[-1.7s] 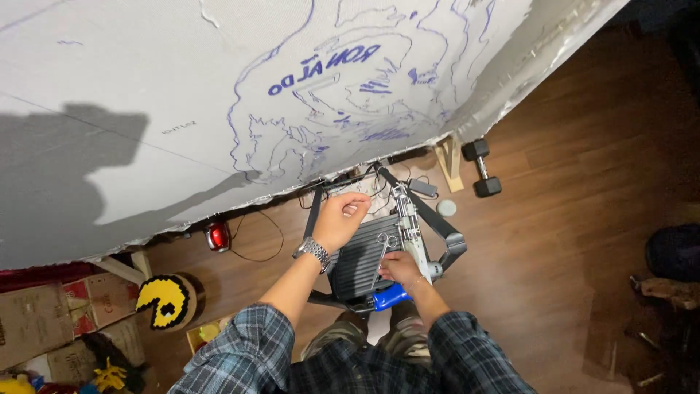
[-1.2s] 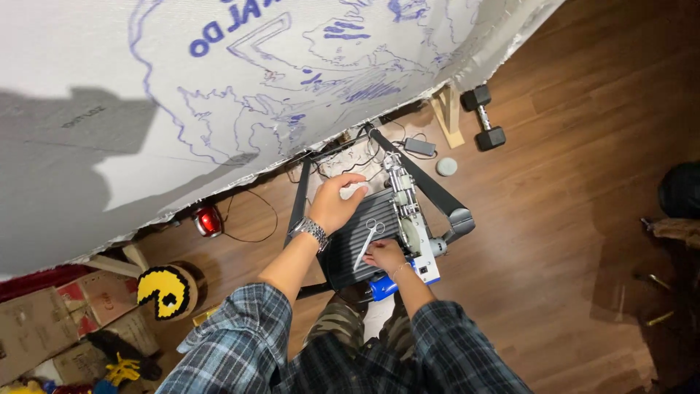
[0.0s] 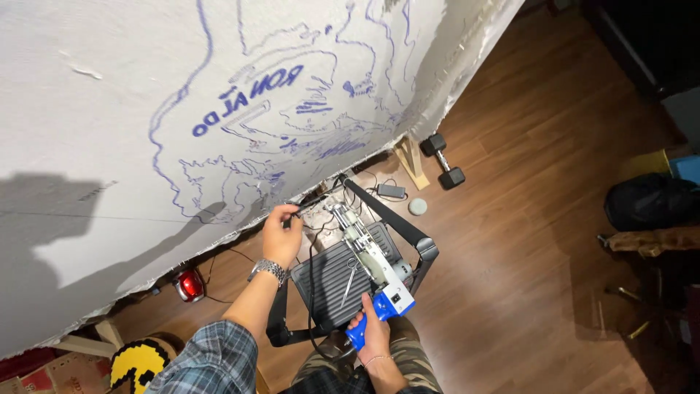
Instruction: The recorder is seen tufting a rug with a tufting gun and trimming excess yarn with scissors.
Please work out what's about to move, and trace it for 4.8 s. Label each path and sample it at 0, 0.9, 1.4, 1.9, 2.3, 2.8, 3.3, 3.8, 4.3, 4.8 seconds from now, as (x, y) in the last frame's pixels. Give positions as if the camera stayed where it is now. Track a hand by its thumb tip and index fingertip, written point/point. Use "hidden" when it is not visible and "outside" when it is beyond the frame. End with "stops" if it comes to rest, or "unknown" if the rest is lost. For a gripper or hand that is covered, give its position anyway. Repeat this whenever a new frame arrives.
tufting gun with blue handle: (375, 270) (362, 205) (351, 158) (366, 132) (365, 123) (387, 91) (466, 73) (497, 67) outside outside
left hand: (298, 219)/(295, 210) (312, 159)/(310, 152) (285, 151)/(289, 166) (283, 134)/(292, 152) (282, 128)/(284, 133) (287, 96)/(297, 118) (339, 66)/(357, 108) (355, 33)/(376, 65) outside outside
right hand: (365, 294)/(365, 310) (388, 259)/(396, 259) (421, 213)/(415, 208) (497, 138)/(537, 49) (503, 79)/(487, 53) (549, 180)/(470, 123) (611, 170)/(533, 154) (612, 206)/(531, 178) outside/(684, 168) outside

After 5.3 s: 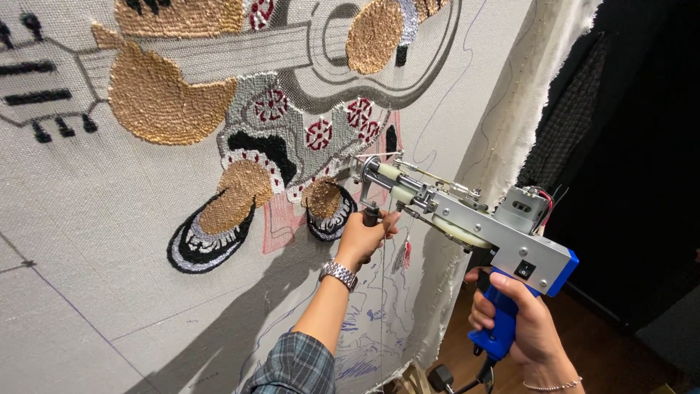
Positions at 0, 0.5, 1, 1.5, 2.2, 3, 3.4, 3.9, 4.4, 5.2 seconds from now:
tufting gun with blue handle: (468, 222) (451, 214) (421, 211) (420, 214) (419, 210) (419, 204) (418, 202) (419, 203) (467, 220) (485, 214)
left hand: (397, 216)/(394, 223) (387, 209)/(382, 215) (364, 198)/(353, 205) (334, 194)/(319, 198) (330, 194)/(320, 192) (328, 196)/(319, 189) (329, 194)/(319, 185) (334, 192)/(323, 189) (396, 208)/(399, 209) (413, 206)/(408, 212)
right hand: (497, 276)/(470, 280) (478, 262)/(454, 268) (421, 258)/(419, 263) (421, 256)/(401, 263) (416, 249)/(402, 264) (419, 249)/(403, 261) (420, 249)/(403, 261) (421, 252)/(401, 258) (493, 274)/(458, 273) (513, 272)/(479, 272)

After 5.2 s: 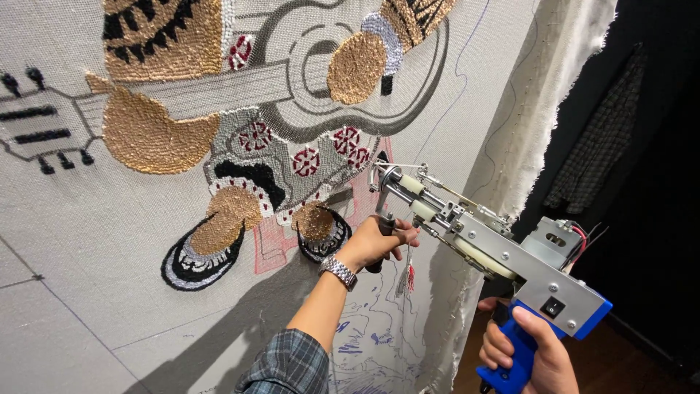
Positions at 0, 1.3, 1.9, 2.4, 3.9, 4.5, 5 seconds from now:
tufting gun with blue handle: (490, 245) (431, 242) (416, 241) (416, 234) (429, 233) (467, 247) (484, 243)
left hand: (415, 233)/(412, 239) (375, 226)/(368, 227) (350, 218)/(330, 227) (349, 211)/(332, 224) (363, 216)/(366, 214) (400, 233)/(390, 210) (408, 226)/(408, 219)
right hand: (517, 310)/(483, 307) (436, 293)/(416, 292) (417, 289)/(399, 298) (418, 280)/(398, 290) (434, 281)/(407, 283) (495, 306)/(460, 306) (513, 308)/(473, 302)

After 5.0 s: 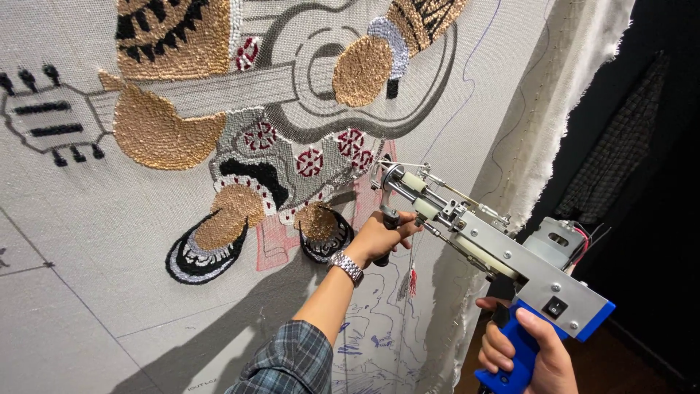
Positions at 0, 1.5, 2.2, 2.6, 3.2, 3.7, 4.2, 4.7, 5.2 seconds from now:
tufting gun with blue handle: (494, 245) (474, 244) (445, 231) (420, 231) (419, 226) (418, 227) (417, 229) (413, 228) (420, 224)
left hand: (418, 226)/(418, 219) (405, 234)/(405, 235) (389, 221)/(385, 222) (374, 216)/(371, 216) (370, 211)/(366, 216) (367, 211)/(363, 219) (366, 209)/(359, 220) (367, 205)/(364, 216) (371, 211)/(371, 216)
right hand: (522, 311)/(481, 304) (497, 302)/(467, 299) (455, 281)/(441, 279) (423, 283)/(424, 282) (423, 273)/(428, 289) (419, 276)/(426, 286) (418, 274)/(423, 281) (418, 278)/(426, 281) (426, 277)/(427, 276)

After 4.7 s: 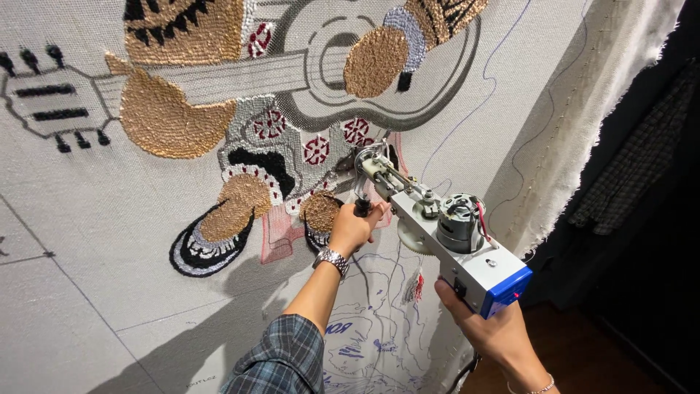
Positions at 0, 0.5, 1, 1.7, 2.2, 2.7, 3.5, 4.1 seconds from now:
tufting gun with blue handle: (435, 232) (443, 229) (496, 235) (517, 251) (515, 252) (501, 249) (490, 239) (452, 230)
left hand: (388, 205)/(383, 216) (391, 212)/(391, 216) (421, 227)/(423, 233) (357, 172)/(379, 181) (382, 219)/(386, 219) (425, 237)/(427, 237) (424, 233)/(418, 237) (398, 215)/(395, 215)
right hand: (439, 287)/(447, 291) (448, 287)/(449, 285) (525, 296)/(497, 286) (550, 321)/(517, 306) (548, 320)/(516, 309) (533, 313)/(500, 303) (519, 300)/(490, 294) (455, 285)/(448, 286)

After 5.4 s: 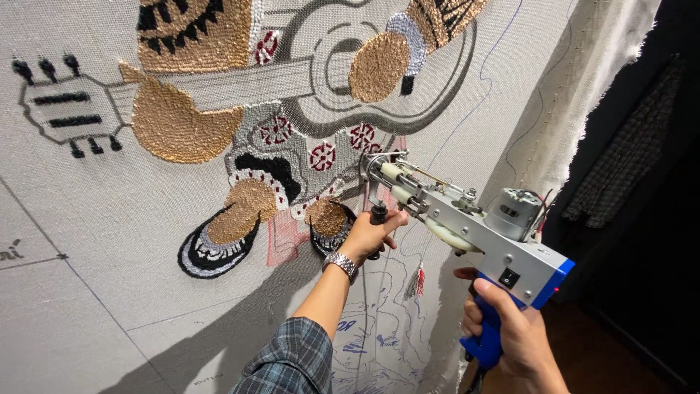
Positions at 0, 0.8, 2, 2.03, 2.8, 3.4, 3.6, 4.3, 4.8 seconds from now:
tufting gun with blue handle: (462, 224) (493, 241) (449, 230) (449, 230) (447, 224) (444, 226) (446, 226) (449, 221) (456, 221)
left hand: (405, 218)/(404, 221) (426, 242)/(420, 242) (397, 218)/(392, 217) (397, 218)/(391, 217) (397, 210)/(394, 209) (397, 209)/(392, 205) (396, 206)/(391, 203) (399, 204)/(394, 200) (404, 205)/(397, 197)
right hand: (478, 282)/(461, 278) (526, 303)/(493, 296) (456, 283)/(444, 288) (455, 282)/(443, 287) (455, 276)/(443, 281) (447, 279)/(442, 284) (448, 277)/(443, 283) (453, 274)/(446, 281) (459, 278)/(448, 274)

